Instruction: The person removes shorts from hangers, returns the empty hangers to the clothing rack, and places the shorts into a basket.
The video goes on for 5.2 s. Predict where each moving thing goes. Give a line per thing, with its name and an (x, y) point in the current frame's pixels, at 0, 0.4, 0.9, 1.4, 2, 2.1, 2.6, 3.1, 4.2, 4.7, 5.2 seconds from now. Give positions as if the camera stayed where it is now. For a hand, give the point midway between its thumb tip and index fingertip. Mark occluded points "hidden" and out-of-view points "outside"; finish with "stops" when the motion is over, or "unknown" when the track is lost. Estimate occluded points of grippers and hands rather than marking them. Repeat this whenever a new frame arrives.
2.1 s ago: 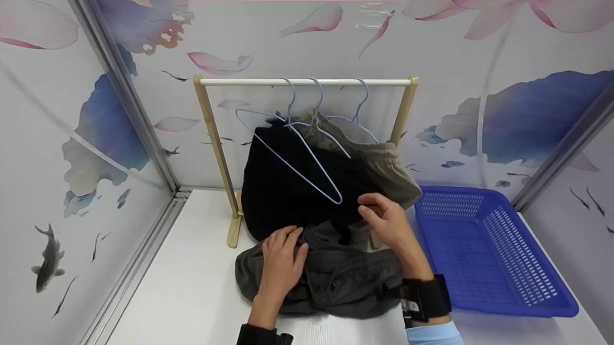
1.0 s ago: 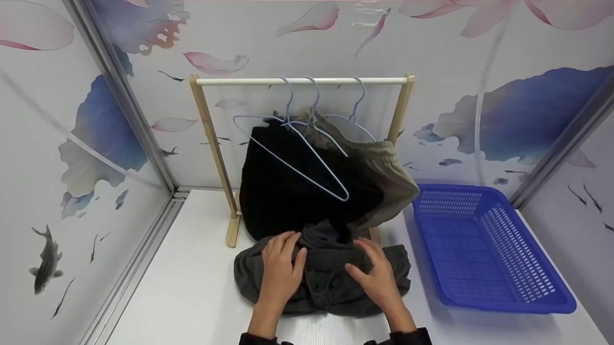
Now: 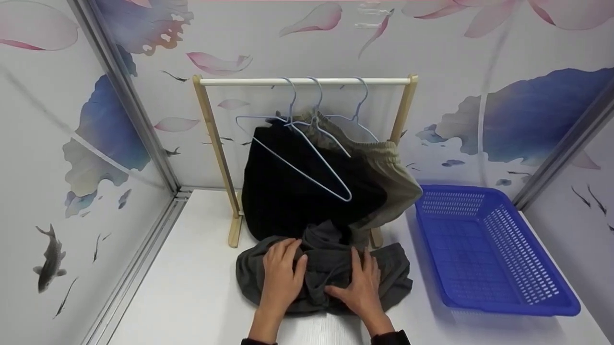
dark gray shorts: (324, 272) (323, 272) (320, 272) (317, 274) (320, 274) (321, 274) (325, 273) (332, 274) (353, 274) (371, 270) (388, 264)
left hand: (308, 247) (307, 247) (307, 248) (304, 248) (302, 248) (303, 249) (302, 249) (304, 249) (323, 254) (340, 260) (352, 264)
right hand: (343, 266) (332, 265) (325, 270) (323, 276) (336, 282) (340, 282) (357, 273) (364, 262) (397, 259) (415, 259) (431, 253)

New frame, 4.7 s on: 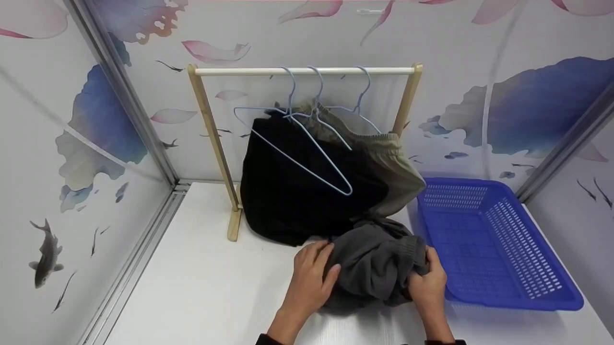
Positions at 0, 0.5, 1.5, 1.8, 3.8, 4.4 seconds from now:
dark gray shorts: (372, 265) (389, 258) (427, 242) (438, 235) (492, 222) (470, 239)
left hand: (341, 254) (353, 258) (372, 260) stops
right hand: (416, 254) (433, 248) (473, 229) (491, 222) (538, 230) (501, 237)

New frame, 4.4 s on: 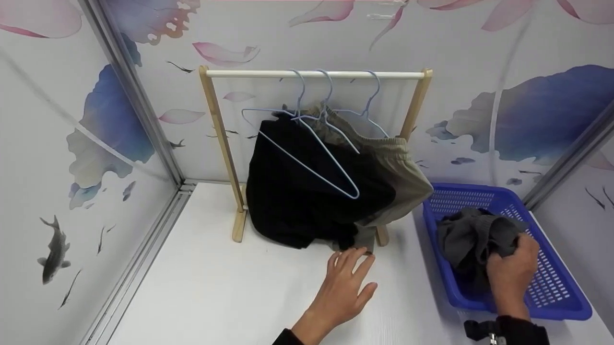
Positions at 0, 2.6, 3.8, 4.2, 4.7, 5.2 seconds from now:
dark gray shorts: (477, 245) (463, 253) (483, 264) stops
left hand: (379, 268) (384, 277) (358, 249) (355, 241) (352, 236) (349, 229)
right hand: (508, 244) (478, 246) (434, 219) (426, 218) (418, 215) (414, 207)

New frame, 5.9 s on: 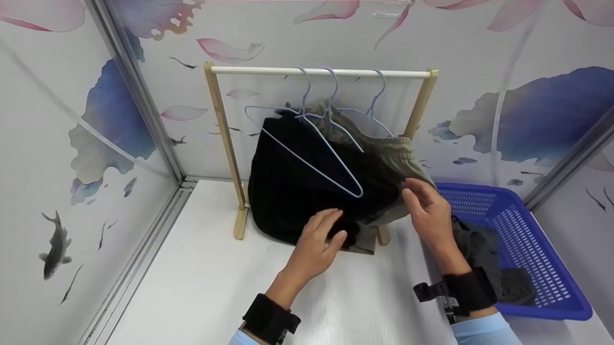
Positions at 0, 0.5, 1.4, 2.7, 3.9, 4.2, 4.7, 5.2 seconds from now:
light blue wire hanger: (329, 121) (329, 121) (329, 121) (332, 120) (348, 124) (349, 123) (353, 122) (355, 125)
right hand: (408, 186) (400, 176) (382, 172) (395, 178) (407, 188) (408, 188) (410, 188) (411, 192)

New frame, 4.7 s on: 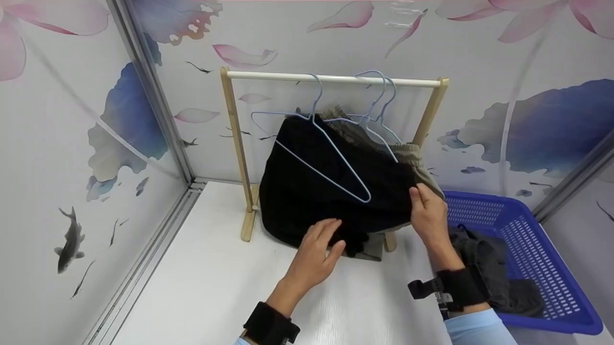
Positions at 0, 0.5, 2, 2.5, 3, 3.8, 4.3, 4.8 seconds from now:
black shorts: (329, 188) (330, 188) (333, 202) (334, 207) (338, 215) (340, 224) (340, 230) (341, 236)
light blue wire hanger: (363, 128) (364, 131) (366, 155) (368, 164) (366, 171) (363, 184) (361, 195) (359, 205)
left hand: (347, 231) (347, 232) (346, 230) (342, 225) (336, 221) (326, 216) unknown
right hand: (418, 194) (419, 199) (420, 219) (424, 227) (426, 232) (423, 243) (417, 251) (417, 259)

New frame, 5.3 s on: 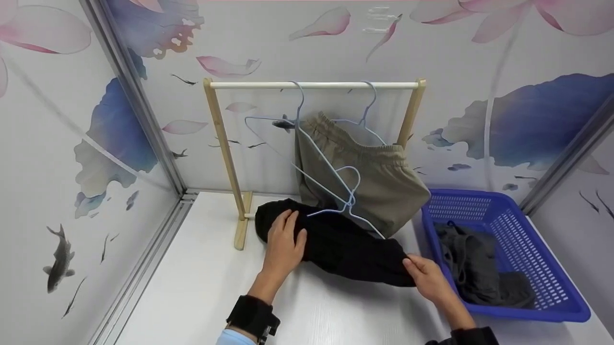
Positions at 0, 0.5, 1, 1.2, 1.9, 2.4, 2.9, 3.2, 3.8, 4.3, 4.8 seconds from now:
black shorts: (333, 245) (334, 250) (333, 253) (333, 256) (332, 259) (331, 260) (331, 259) (332, 260) (337, 264) stops
light blue wire hanger: (345, 216) (344, 224) (343, 231) (343, 232) (344, 233) (348, 236) (350, 237) (351, 238) stops
left hand: (305, 220) (301, 224) (300, 229) (300, 229) (305, 232) (310, 235) (313, 236) (313, 238) (316, 242) (316, 242) (309, 243)
right hand: (407, 264) (405, 270) (406, 276) (407, 278) (406, 280) (397, 268) (388, 257) (386, 256) (391, 261) stops

